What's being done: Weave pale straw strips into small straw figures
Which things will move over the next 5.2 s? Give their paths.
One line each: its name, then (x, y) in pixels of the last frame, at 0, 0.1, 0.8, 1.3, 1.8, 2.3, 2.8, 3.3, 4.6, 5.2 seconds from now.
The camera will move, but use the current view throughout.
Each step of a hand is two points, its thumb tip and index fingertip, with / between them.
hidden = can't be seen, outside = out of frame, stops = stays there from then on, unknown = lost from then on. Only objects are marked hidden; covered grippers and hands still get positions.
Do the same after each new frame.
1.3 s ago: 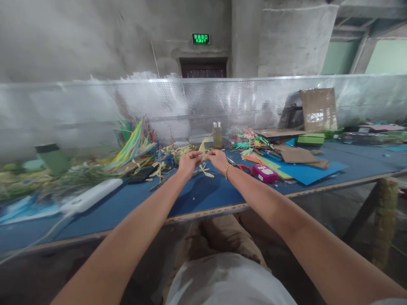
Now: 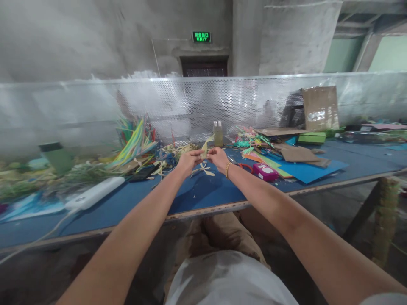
left hand: (204, 159)/(204, 152) (205, 160)/(205, 154) (202, 157)/(202, 152) (201, 158)/(201, 151) (200, 153)/(201, 150) (204, 154)/(202, 151) (205, 155)/(202, 152) (201, 150)/(199, 152) (200, 156)/(198, 156) (203, 153)/(199, 153)

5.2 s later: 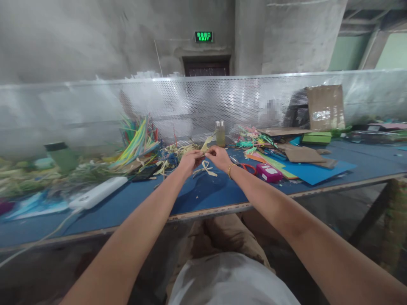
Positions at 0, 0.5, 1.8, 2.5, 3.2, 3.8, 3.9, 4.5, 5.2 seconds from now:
pale woven straw figure: (205, 149) (201, 151) (206, 152) (201, 148) (192, 148) (185, 143) (187, 143) (191, 147) (192, 147)
scissors with red and yellow handles: (244, 167) (244, 167) (244, 167) (244, 167) (232, 162) (214, 159) (214, 159) (208, 159) (209, 160)
left hand: (205, 154)/(202, 153) (202, 154)/(199, 154) (207, 154)/(205, 155) (200, 152)/(198, 152) (194, 148)/(192, 146) (187, 144)/(181, 145) (187, 144)/(183, 144) (193, 146)/(189, 147) (194, 148)/(189, 148)
right hand: (206, 155)/(207, 156) (204, 158)/(203, 155) (205, 153)/(209, 156) (216, 150)/(216, 153) (232, 167)/(232, 162) (213, 165)/(212, 156) (210, 165)/(211, 157) (206, 166)/(209, 160) (205, 166)/(206, 161)

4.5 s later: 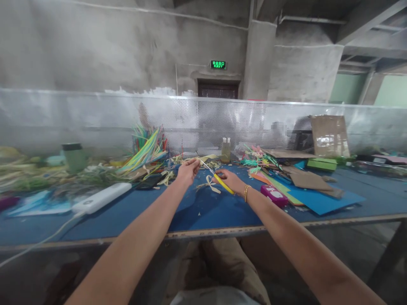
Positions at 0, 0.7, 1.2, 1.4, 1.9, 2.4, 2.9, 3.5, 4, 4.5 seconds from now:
pale woven straw figure: (198, 161) (199, 161) (200, 161) (203, 161) (206, 163) (210, 166) (213, 168) stops
scissors with red and yellow handles: (218, 177) (218, 178) (231, 169) (231, 174) (238, 183) (243, 184) (251, 186) stops
left hand: (201, 161)/(196, 161) (201, 162)/(197, 162) (202, 162)/(199, 160) (206, 163)/(204, 160) (209, 164)/(206, 164) (210, 166)/(207, 165) (212, 166)/(213, 167) (213, 169)/(213, 167) (214, 168)/(211, 172) (216, 174)/(213, 171)
right hand: (212, 182)/(214, 176) (210, 182)/(212, 177) (223, 170)/(227, 165) (233, 176)/(234, 170) (237, 179)/(238, 180) (210, 168)/(211, 170) (213, 169)/(215, 172) (216, 171)/(216, 167) (213, 172)/(214, 171) (213, 168)/(215, 171)

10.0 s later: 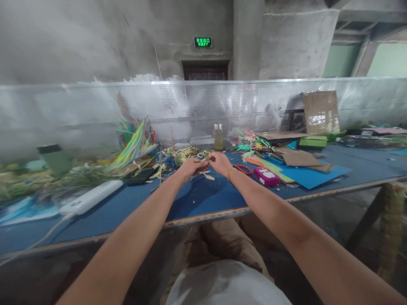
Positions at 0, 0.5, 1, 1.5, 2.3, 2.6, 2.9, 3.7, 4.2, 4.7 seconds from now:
right hand: (209, 161)/(207, 163) (206, 162)/(208, 163) (208, 162)/(210, 160) (210, 162)/(212, 158) (210, 160)/(213, 155) (210, 158)/(213, 155) (209, 158)/(212, 155) (208, 160)/(211, 157) (204, 162)/(202, 160) (204, 161)/(204, 162)

